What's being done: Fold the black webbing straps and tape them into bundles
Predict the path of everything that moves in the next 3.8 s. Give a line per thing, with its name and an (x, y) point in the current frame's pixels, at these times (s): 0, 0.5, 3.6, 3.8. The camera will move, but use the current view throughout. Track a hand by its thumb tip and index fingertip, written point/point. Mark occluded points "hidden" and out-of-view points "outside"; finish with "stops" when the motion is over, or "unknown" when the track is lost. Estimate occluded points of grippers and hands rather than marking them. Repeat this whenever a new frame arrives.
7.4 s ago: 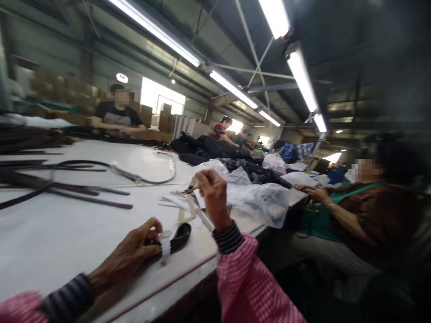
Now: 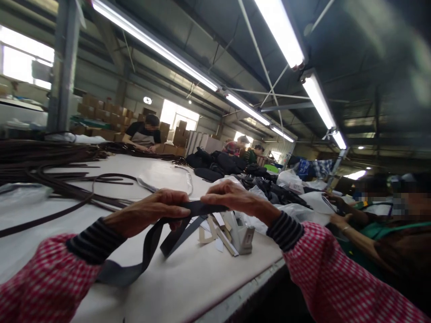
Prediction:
black webbing strap with clip: (192, 208) (192, 301) (182, 244) (184, 256)
left hand: (195, 211)/(188, 216) outside (119, 242)/(103, 247) (107, 258)/(110, 246)
right hand: (204, 201)/(210, 210) outside (241, 249)/(243, 253) (240, 256)/(244, 263)

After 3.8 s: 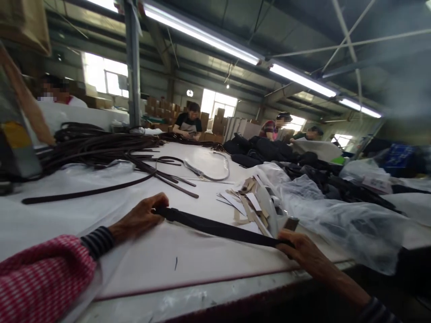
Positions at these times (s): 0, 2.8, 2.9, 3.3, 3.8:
black webbing strap with clip: (219, 229) (215, 227) (215, 229) (229, 231) (228, 232)
left hand: (165, 215)/(166, 208) (178, 233)/(188, 235) (178, 233)/(188, 236) unknown
right hand: (277, 244)/(282, 252) (271, 248)/(268, 247) (271, 249)/(269, 248) (265, 250)/(263, 250) (252, 249)/(245, 235)

